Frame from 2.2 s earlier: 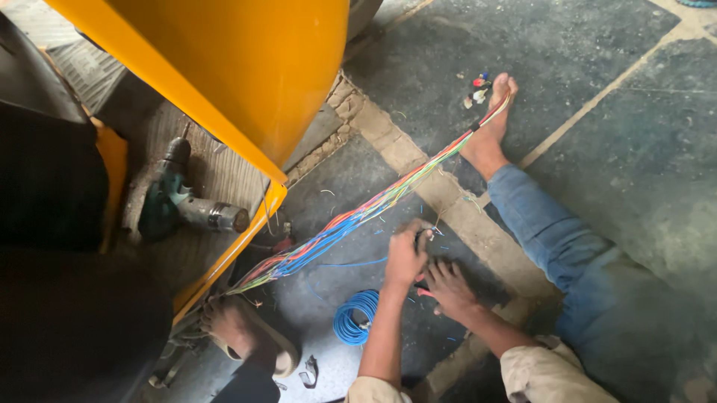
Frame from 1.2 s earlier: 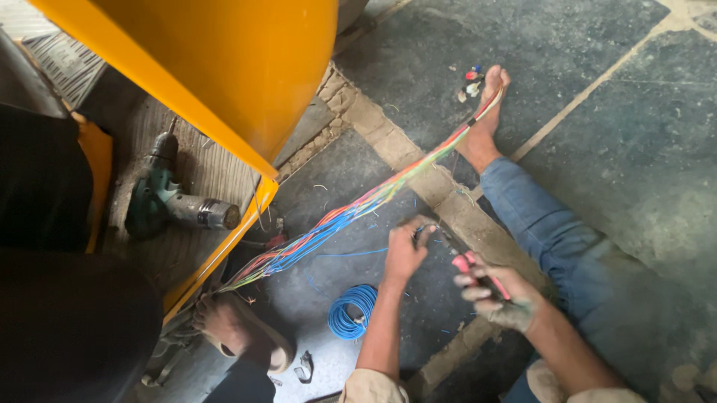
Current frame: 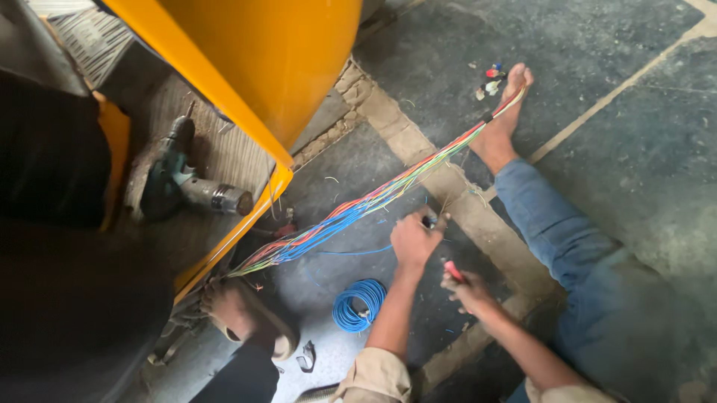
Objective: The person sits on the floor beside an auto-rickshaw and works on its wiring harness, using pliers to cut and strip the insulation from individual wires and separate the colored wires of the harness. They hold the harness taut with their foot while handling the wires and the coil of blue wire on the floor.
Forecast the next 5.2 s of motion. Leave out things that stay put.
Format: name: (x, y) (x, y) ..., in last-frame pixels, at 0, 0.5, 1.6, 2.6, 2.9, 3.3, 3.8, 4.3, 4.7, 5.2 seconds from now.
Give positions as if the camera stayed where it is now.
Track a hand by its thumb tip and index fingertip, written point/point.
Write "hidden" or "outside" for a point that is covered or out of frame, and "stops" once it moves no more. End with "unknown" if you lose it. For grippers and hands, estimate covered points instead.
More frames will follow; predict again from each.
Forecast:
red-handled pliers: (450, 269) (433, 295) (433, 295) (433, 295) (433, 295) (433, 295) (432, 294) (284, 307) (265, 307) (263, 298)
length of blue wire: (356, 252) (353, 262) (348, 238) (303, 258) hidden hidden hidden hidden hidden hidden
left hand: (446, 219)/(433, 223) (427, 222)/(420, 223) (281, 262)/(283, 262) (263, 274)/(266, 268) (272, 270)/(277, 258) (272, 267)/(275, 257) (272, 264)/(273, 250) (271, 269)/(275, 253) stops
right hand: (448, 281)/(448, 282) (432, 230)/(424, 235) (297, 267)/(292, 263) (268, 277)/(265, 275) (260, 278)/(260, 266) (257, 276)/(256, 268) (424, 302)/(451, 296) (296, 298)/(280, 309) (273, 289)/(256, 295) (267, 278)/(257, 284)

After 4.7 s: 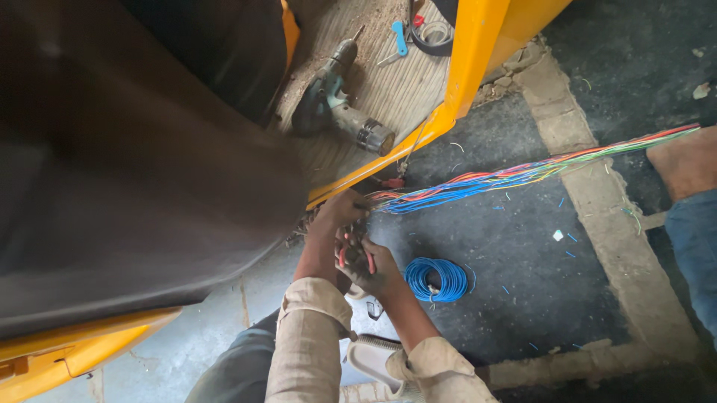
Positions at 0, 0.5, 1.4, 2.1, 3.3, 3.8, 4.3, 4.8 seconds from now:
red-handled pliers: (355, 246) (358, 238) (516, 250) (547, 272) (518, 286) (517, 275) (509, 291) (499, 312)
length of blue wire: hidden hidden (452, 152) (523, 203) (541, 234) (528, 233) (481, 208) hidden
left hand: (369, 216)/(375, 202) (369, 216)/(373, 204) (414, 183)/(412, 183) (492, 257)/(499, 251) (487, 268)/(488, 276) (473, 248)/(462, 259) (382, 237)/(387, 234) (374, 226)/(374, 221)
right hand: (364, 233)/(349, 233) (364, 221)/(354, 224) (506, 259)/(506, 244) (547, 285)/(543, 254) (517, 297)/(519, 289) (508, 279)/(503, 278) (419, 242)/(417, 232) (381, 223)/(377, 217)

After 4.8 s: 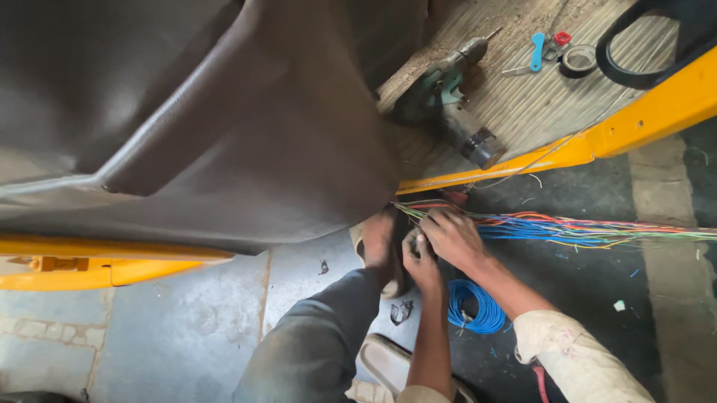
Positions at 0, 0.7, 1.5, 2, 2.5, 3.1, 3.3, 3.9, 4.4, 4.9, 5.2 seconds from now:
right hand: (430, 232)/(428, 224) (431, 232)/(423, 223) (431, 243)/(427, 237) (431, 239)/(427, 235) (429, 241)/(425, 238) (419, 231)/(420, 216) (433, 234)/(427, 218) (428, 236)/(431, 228) (432, 228)/(435, 233) (429, 231)/(433, 231) (442, 241)/(446, 242)

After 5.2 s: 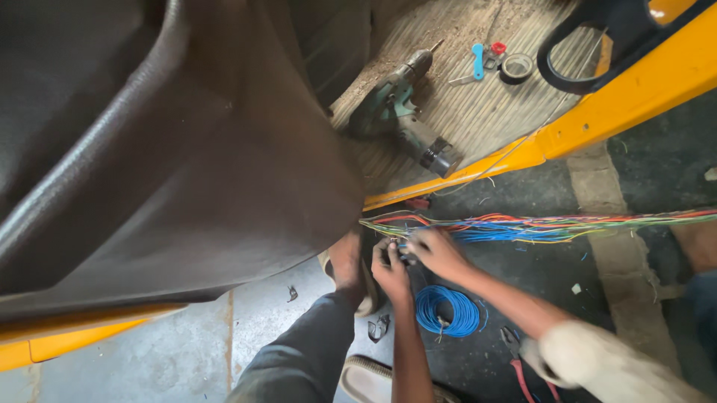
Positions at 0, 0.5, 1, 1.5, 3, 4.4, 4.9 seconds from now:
red-handled pliers: (522, 363) (502, 351) (427, 244) (429, 256) (424, 247) hidden hidden
coil of blue wire: (447, 311) (450, 310) (405, 275) stops
left hand: (392, 244)/(393, 240) (377, 238)/(375, 233) (395, 244)/(393, 241) (396, 244)/(396, 241) (397, 244)/(397, 242) (401, 222)/(408, 226) unknown
right hand: (408, 249)/(412, 249) (505, 370)/(505, 357) (448, 262)/(439, 237) (430, 271)/(439, 264) (441, 264)/(440, 246) (378, 234)/(385, 217) unknown

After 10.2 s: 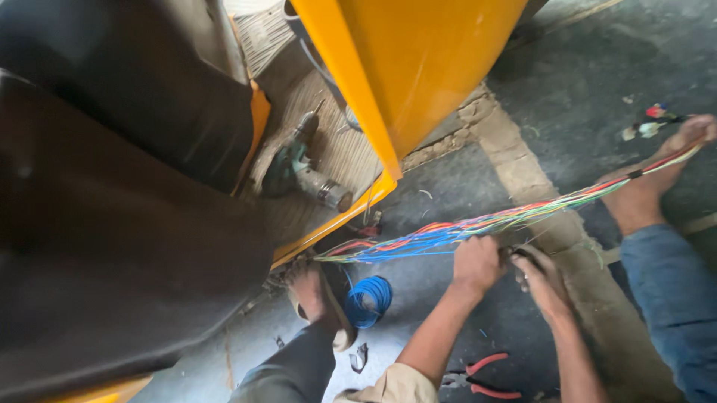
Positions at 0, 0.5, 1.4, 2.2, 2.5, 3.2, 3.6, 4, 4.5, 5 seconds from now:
length of blue wire: (420, 254) (420, 257) (409, 259) (406, 258) (412, 254) (409, 254) hidden hidden hidden hidden
roll of black tape: (512, 255) (524, 355) hidden (550, 238) (529, 239) (516, 237) (494, 238) (491, 238) (492, 242) (484, 222)
left hand: (504, 258)/(494, 248) (504, 252)/(498, 248) (478, 239)/(478, 223) (470, 242)/(480, 222) (481, 239)/(487, 223) (496, 235)/(495, 227) (490, 237)/(488, 220) (484, 236)/(485, 226) (484, 237)/(482, 232) (483, 227)/(472, 230)
right hand: (518, 260)/(514, 251) (603, 197)/(597, 182) (690, 124)/(691, 109) (548, 252)/(537, 244) (535, 252)/(525, 242) (530, 246)/(520, 233) (496, 245)/(493, 240) (495, 250)/(492, 233) (499, 255)/(492, 243) (492, 245)/(502, 224)

